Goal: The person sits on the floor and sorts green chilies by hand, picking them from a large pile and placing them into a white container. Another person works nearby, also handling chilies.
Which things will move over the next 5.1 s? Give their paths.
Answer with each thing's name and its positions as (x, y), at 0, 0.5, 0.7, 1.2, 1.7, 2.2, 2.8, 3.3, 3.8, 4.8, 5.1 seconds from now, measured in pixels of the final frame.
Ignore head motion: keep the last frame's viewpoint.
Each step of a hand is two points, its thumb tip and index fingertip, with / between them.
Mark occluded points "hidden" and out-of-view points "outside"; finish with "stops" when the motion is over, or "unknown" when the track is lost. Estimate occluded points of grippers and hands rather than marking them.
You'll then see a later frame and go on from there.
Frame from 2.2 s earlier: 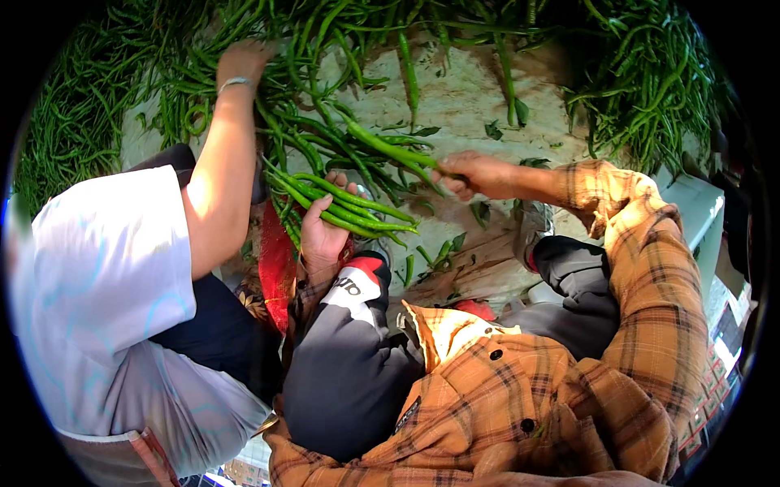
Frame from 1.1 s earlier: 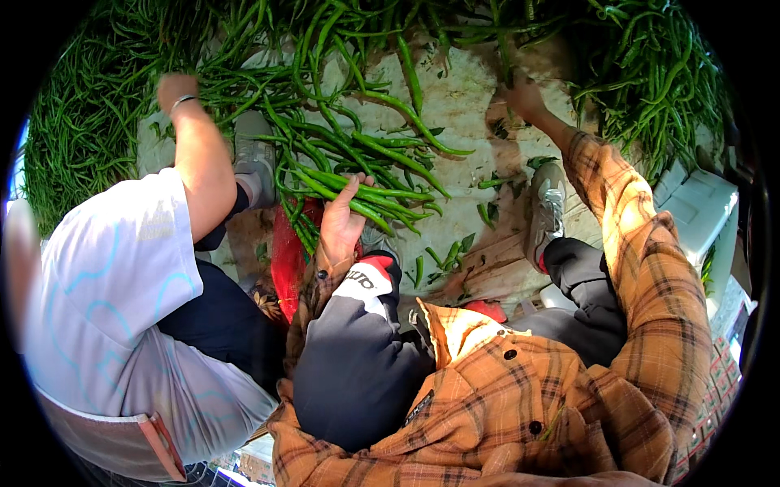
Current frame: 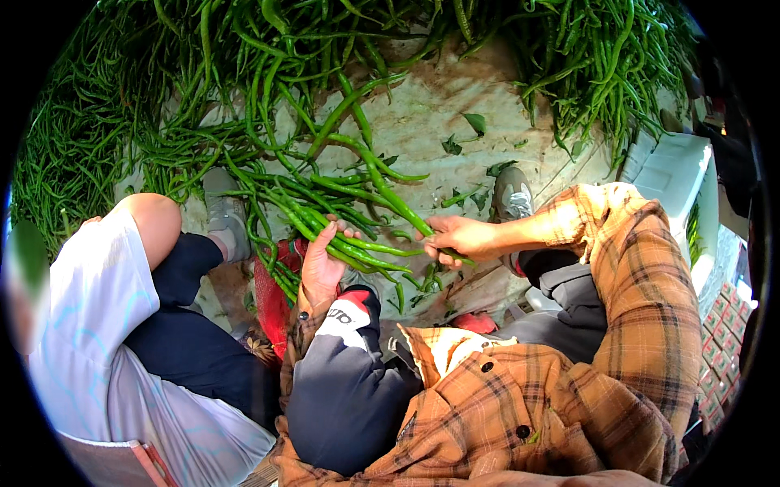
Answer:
bunch of straight green chilies: (341, 243) (335, 238) (343, 241) (329, 232) (342, 241) (339, 243) (322, 247) (336, 253) (343, 249) (343, 256) (336, 255)
long green chili: (400, 205) (366, 228) (374, 237) hidden hidden hidden hidden hidden hidden hidden hidden
long green chili: (341, 112) (341, 112) (334, 118) (326, 198) hidden hidden hidden hidden hidden hidden hidden
long green chili: (357, 112) (357, 112) (357, 112) (357, 112) (357, 95) (378, 119) (322, 232) (332, 242) hidden hidden hidden
long green chili: hidden hidden hidden hidden hidden hidden hidden (333, 158) (368, 185) hidden hidden
left hand: (334, 226)/(335, 217) (323, 225)/(324, 215) (318, 229)/(323, 222) (308, 221)/(319, 207) (316, 225)/(319, 213) (322, 230)/(323, 217) (309, 245)/(312, 224) (307, 249)/(310, 229) (316, 238)/(320, 220) (316, 246)/(319, 228) (314, 246)/(318, 228)
right hand: (426, 242)/(416, 240) (388, 197)/(385, 190) (359, 122)/(346, 105) (359, 215)/(363, 214) (363, 116)/(377, 114) (405, 162)/(406, 156) (362, 240)/(358, 233) (355, 173)/(357, 166) (345, 170)/(339, 186) (380, 78)/(386, 77) (377, 70)/(385, 80)

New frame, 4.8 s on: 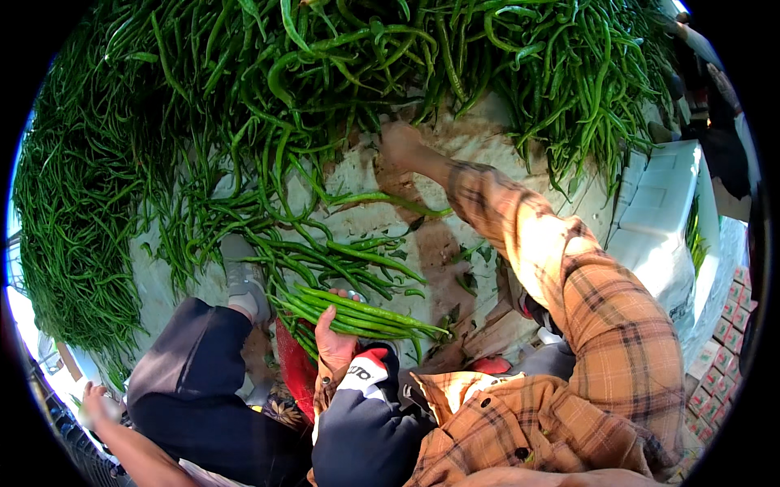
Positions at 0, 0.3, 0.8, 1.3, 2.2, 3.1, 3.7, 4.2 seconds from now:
bunch of straight green chilies: (360, 317) (354, 317) (349, 313) (365, 282) (387, 283) (393, 271) (392, 268) (376, 274)
long green chili: hidden (369, 117) (412, 190) (469, 192) (411, 274) hidden hidden hidden
left hand: (333, 309)/(335, 291) (332, 309)/(334, 292) (342, 311)/(343, 290) (383, 297)/(387, 269) (381, 275)/(389, 244) (400, 269)/(407, 249) (357, 248)/(375, 222) (347, 251)/(357, 227)
right hand: (381, 143)/(386, 141) (377, 136)/(386, 145) (435, 239)/(446, 240) (518, 233)/(520, 225) (432, 78)/(446, 70) (419, 258)/(414, 277) (369, 223)/(383, 228) (348, 91)/(334, 66)

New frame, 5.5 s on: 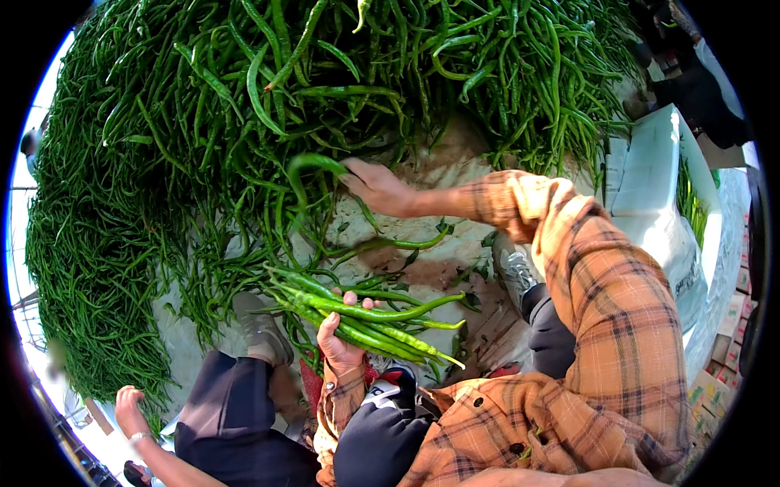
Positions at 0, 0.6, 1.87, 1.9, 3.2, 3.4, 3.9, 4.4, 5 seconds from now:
bunch of straight green chilies: (360, 320) (369, 320) (384, 323) (384, 324) (404, 269) (498, 217) (739, 335) (696, 347) (651, 371)
newspaper sheet: (676, 256) (676, 256) (676, 256) (676, 256) (676, 256) (676, 256) (676, 256) (676, 256) (687, 277)
curved green chili: (305, 166) (419, 260) stops
thick green chili: (347, 93) (337, 88) (410, 221) (409, 223) hidden hidden hidden hidden hidden
left hand: (334, 318)/(338, 291) (344, 316)/(349, 289) (359, 315)/(366, 296) (359, 315)/(367, 296) (343, 245)/(391, 230) (458, 241)/(489, 196) (540, 311)/(533, 293) (683, 312)/(687, 303) (681, 274)/(692, 268)
right hand: (343, 182)/(346, 178) (378, 99)/(376, 94) (413, 218)/(402, 225) (410, 219)/(400, 226) (381, 294)/(374, 241) (476, 242)/(446, 181) (730, 338)/(744, 299) (687, 352)/(692, 335) (651, 392)/(655, 367)

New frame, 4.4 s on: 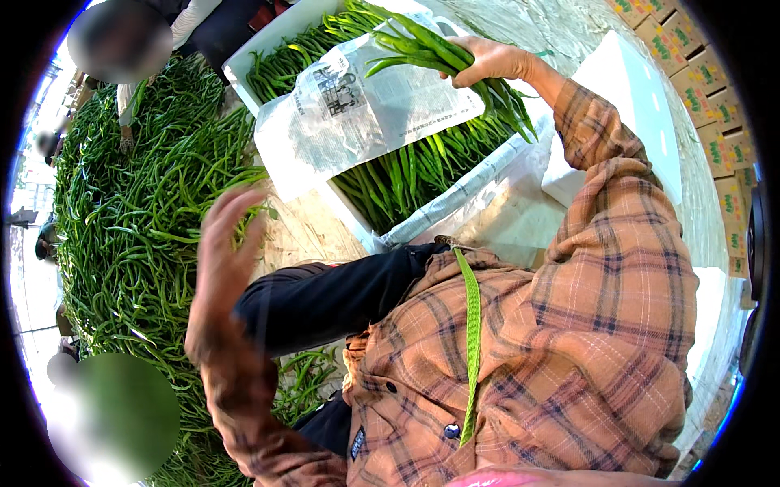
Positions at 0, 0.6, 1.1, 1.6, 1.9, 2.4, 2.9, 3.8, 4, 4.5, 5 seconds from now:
bunch of straight green chilies: (453, 61) (419, 199) (369, 138) (361, 153) (364, 174) hidden hidden hidden hidden hidden hidden
newspaper sheet: (363, 103) (359, 69) (317, 66) (346, 72) (331, 89) (321, 141) stops
curved green chili: (267, 358) (267, 358) (267, 358) (267, 358) (267, 358) (267, 358) (267, 358) (280, 353) (269, 371) (297, 370) hidden
left hand: (253, 227)/(253, 207) (295, 136)/(300, 103) (284, 118)/(274, 75) (296, 148)/(285, 111) (286, 178)/(277, 143) (220, 394)/(200, 376) (233, 450)/(220, 444) (304, 419)/(289, 400) (305, 419)/(290, 400) (312, 416)/(297, 402) (255, 438)/(255, 433)
right hand: (453, 85)/(434, 67) (467, 195)/(421, 186) (374, 141)/(357, 154) (346, 173)/(328, 178) (360, 174)/(329, 163) (369, 215)/(349, 208) (266, 255)/(276, 250) (275, 339)/(272, 335) (268, 354)/(270, 353) (282, 365)/(281, 372) (255, 438)/(255, 431)

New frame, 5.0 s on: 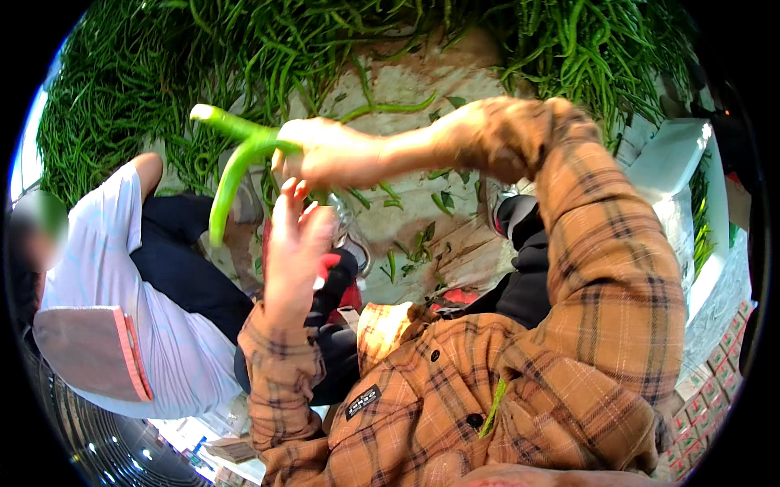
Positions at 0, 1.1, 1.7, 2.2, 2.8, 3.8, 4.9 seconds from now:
bunch of curved green chilies: (244, 146) (228, 238) (184, 273) (202, 260) (263, 205) (317, 63) (355, 84)
long green chili: hidden hidden hidden (354, 177) (271, 160) (520, 33) (624, 329)
left hand: (320, 210)/(309, 183) (251, 202)/(256, 206) (167, 248)/(168, 228) (204, 232)/(203, 230) (283, 177)/(283, 173) (356, 40)/(354, 25) (381, 41)/(391, 37)
right hand: (286, 178)/(291, 161) (323, 98)/(318, 104) (302, 143)/(309, 135) (332, 171)/(328, 174) (329, 192)/(312, 203) (544, 51)/(512, 49) (615, 347)/(621, 342)

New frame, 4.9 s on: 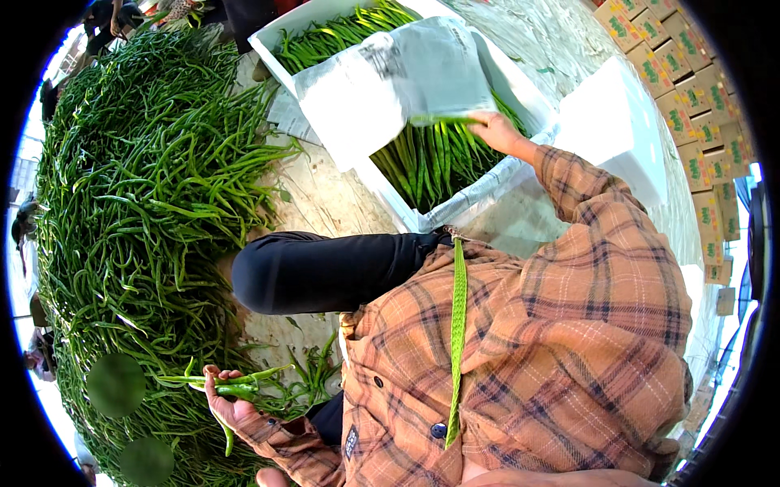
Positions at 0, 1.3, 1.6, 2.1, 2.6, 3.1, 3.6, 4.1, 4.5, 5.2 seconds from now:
bunch of curved green chilies: (229, 387) (233, 391) (233, 392) (231, 391) (226, 416) (225, 444) (233, 436) (222, 418) (225, 412) (225, 423)
left hand: (207, 373)/(206, 365) (216, 379)/(213, 371) (216, 381)/(214, 374) (216, 376)/(214, 366) (207, 408)/(203, 401) (205, 445)/(199, 436) (227, 434)/(221, 424) (216, 417)/(213, 406) (216, 410)/(217, 402) (221, 425)/(220, 411)
right hand: (469, 127)/(466, 117) (403, 162)/(408, 158) (393, 177)/(394, 157) (368, 150)/(371, 128) (395, 163)/(395, 146) (258, 208)/(271, 209) (224, 274)/(221, 261) (221, 260)/(215, 247) (226, 262)/(217, 248) (253, 286)/(237, 271)

